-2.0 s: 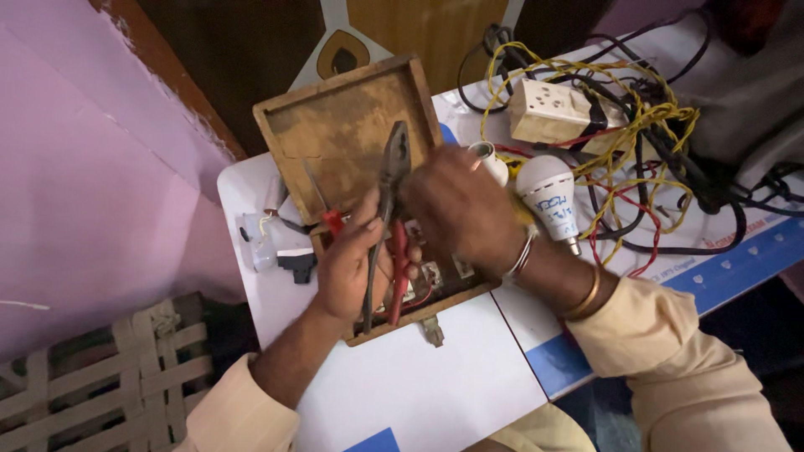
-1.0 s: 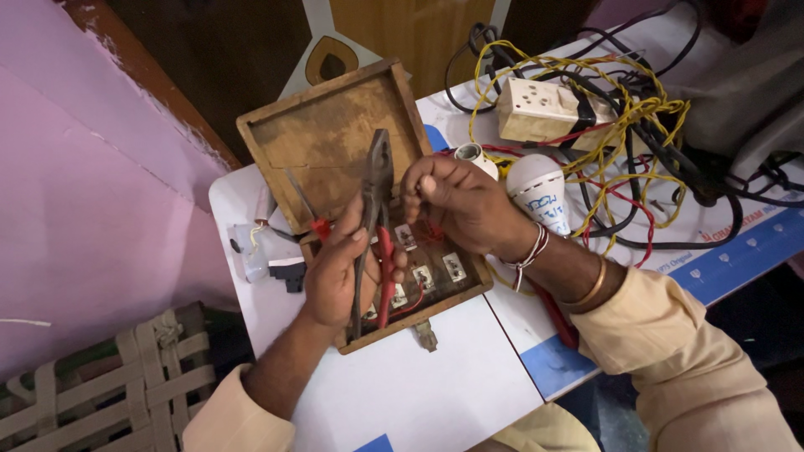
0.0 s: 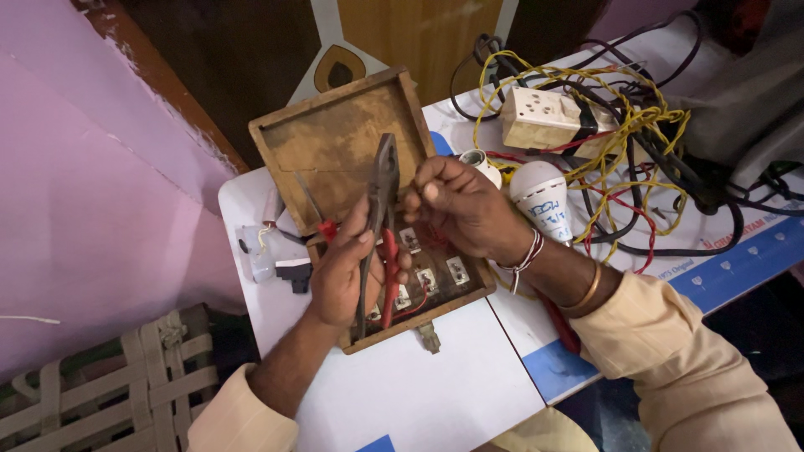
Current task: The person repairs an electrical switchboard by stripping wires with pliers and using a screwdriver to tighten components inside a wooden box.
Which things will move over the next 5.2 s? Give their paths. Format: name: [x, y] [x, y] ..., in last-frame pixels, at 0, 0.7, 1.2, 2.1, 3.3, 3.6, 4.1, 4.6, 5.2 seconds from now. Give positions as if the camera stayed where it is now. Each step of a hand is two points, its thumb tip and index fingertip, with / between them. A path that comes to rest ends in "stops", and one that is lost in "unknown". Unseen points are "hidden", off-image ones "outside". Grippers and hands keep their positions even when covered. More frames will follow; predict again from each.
pliers with one red handle: [382, 218] [382, 220] [387, 220] [388, 221] [388, 224] [379, 219] [394, 189] [406, 207] [416, 147]
left hand: [364, 237]/[383, 185] [368, 238]/[384, 186] [372, 239]/[387, 191] [373, 242]/[386, 188] [387, 252]/[389, 195] [383, 244]/[362, 183] [370, 241]/[376, 184] [389, 248]/[399, 177] [362, 170]/[373, 133]
right hand: [433, 187]/[424, 186] [423, 198]/[416, 197] [408, 189]/[411, 178] [417, 180]/[418, 179] [436, 157]/[435, 161] [410, 219]/[403, 220] [396, 236]/[388, 237] [388, 255]/[384, 258] [409, 224]/[405, 232]

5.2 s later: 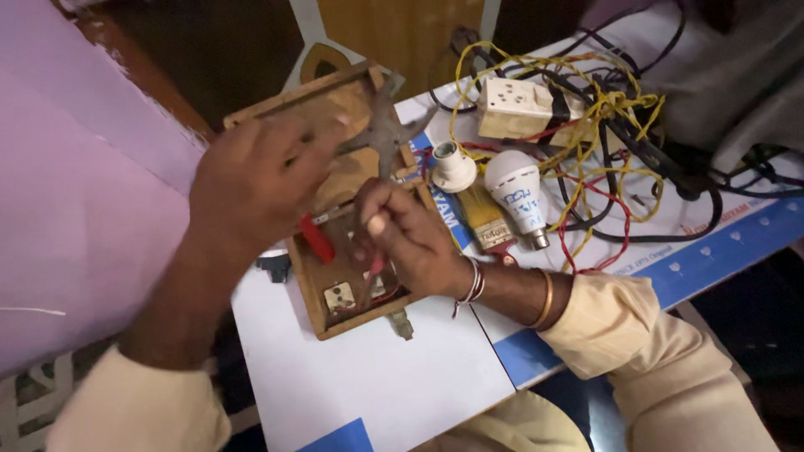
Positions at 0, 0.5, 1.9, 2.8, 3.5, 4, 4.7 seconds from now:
pliers with one red handle: [377, 144] [373, 177] [351, 245] [332, 246] [321, 244] [313, 239] [312, 235]
left hand: [325, 169]/[331, 131] [370, 184]/[381, 193] [362, 230]/[359, 190] [371, 225]/[364, 188] [363, 224]/[363, 190] [361, 222]/[357, 195] [360, 214]/[363, 189]
right hand: [372, 221]/[370, 228] [357, 259]/[357, 257] [387, 215]/[380, 183] [396, 195]/[381, 176] [390, 213]/[373, 186] [397, 217]/[381, 185] [397, 205]/[383, 181]

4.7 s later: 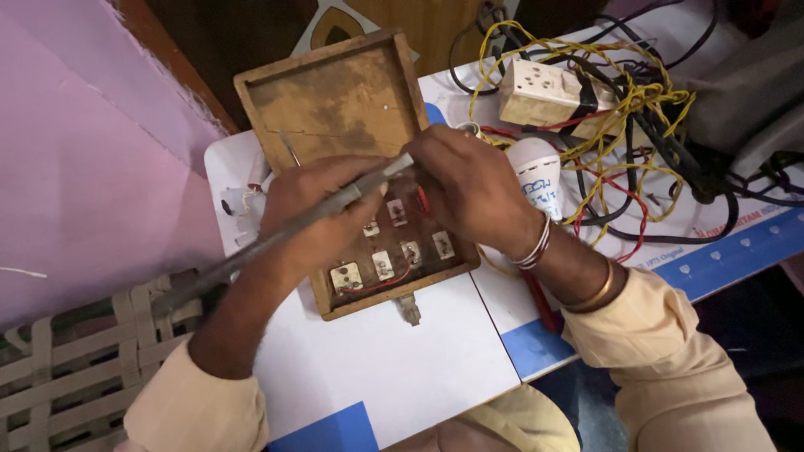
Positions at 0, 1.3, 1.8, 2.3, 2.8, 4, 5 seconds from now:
pliers with one red handle: [329, 207] [334, 209] [340, 218] [332, 215] [337, 228] [335, 219] [308, 209]
left hand: [382, 188]/[385, 161] [388, 191]/[391, 164] [395, 204]/[398, 170] [386, 197]/[387, 166] [391, 223]/[396, 173] [384, 201]/[385, 162] [369, 195]/[367, 174]
right hand: [419, 181]/[408, 154] [423, 144]/[413, 155] [414, 188]/[409, 158] [416, 176]/[413, 166] [421, 149]/[418, 148] [418, 195]/[406, 162] [421, 183]/[408, 162]

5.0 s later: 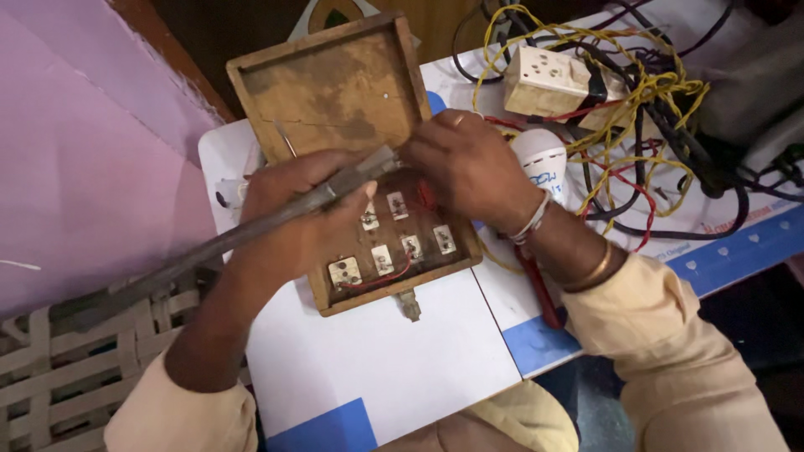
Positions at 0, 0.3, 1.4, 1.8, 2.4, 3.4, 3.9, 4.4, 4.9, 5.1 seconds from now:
pliers with one red handle: [305, 205] [347, 235] [409, 131] [317, 118] [340, 130] [373, 172] [366, 174] [311, 147] [332, 154] [342, 167]
short thin wire piece: hidden hidden hidden hidden [391, 152] [405, 167] [401, 167] [385, 169] [393, 175] [397, 171]
left hand: [368, 191]/[366, 169] [392, 202]/[377, 165] [405, 213]/[390, 160] [331, 162]/[341, 84] [377, 160]/[365, 121] [403, 182]/[395, 158] [401, 182]/[391, 160] [371, 172]/[347, 139] [391, 187]/[369, 152] [392, 185]/[377, 158]
right hand: [420, 179]/[408, 156] [420, 143]/[408, 144] [500, 4]/[481, 6] [438, 99]/[433, 109] [417, 152]/[406, 145] [413, 175]/[418, 160] [408, 174]/[413, 161] [400, 185]/[403, 171] [410, 183]/[404, 170] [411, 171]/[402, 164]

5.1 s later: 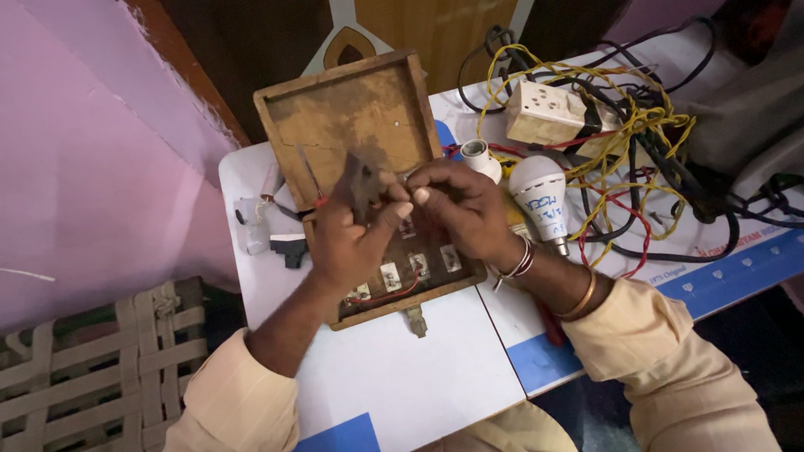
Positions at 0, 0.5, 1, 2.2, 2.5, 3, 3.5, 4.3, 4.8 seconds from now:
pliers with one red handle: [358, 191] [349, 205] [340, 208] [349, 211] [345, 211] [350, 209] [349, 203] [340, 195] [335, 195]
left hand: [405, 208]/[391, 182] [393, 203]/[392, 192] [387, 205]/[377, 190] [396, 211]/[383, 190] [391, 207]/[377, 187] [390, 207]/[380, 187] [391, 205]/[381, 184] [385, 200]/[376, 185] [378, 199]/[371, 180]

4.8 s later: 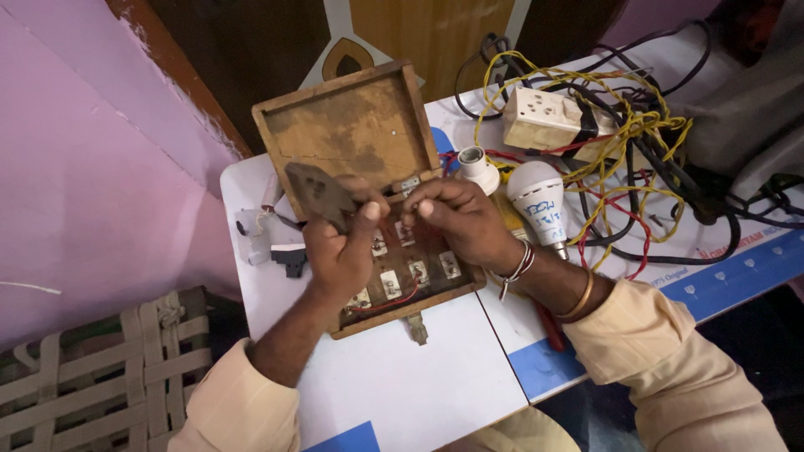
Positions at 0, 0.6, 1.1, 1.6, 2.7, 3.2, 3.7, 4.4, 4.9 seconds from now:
pliers with one red handle: [329, 203] [351, 214] [351, 208] [346, 212] [353, 207] [369, 201] [386, 214] [392, 216] [410, 226]
short thin wire piece: [396, 205] [401, 209] [404, 212] [406, 202] [399, 209] [407, 193] [413, 191] [412, 191] hidden
left hand: [372, 206]/[365, 188] [394, 221]/[382, 201] [400, 219]/[383, 190] [397, 216]/[390, 208] [381, 219]/[381, 198] [361, 219]/[375, 160] [372, 218]/[406, 179] [381, 213]/[403, 166] [394, 221]/[405, 189]
right hand: [423, 206]/[408, 211] [420, 211]/[409, 211] [416, 218]/[410, 210] [427, 199]/[421, 201] [421, 212]/[420, 205] [428, 199]/[422, 190] [433, 192]/[424, 189] [425, 198]/[421, 193] [442, 178]/[438, 172]

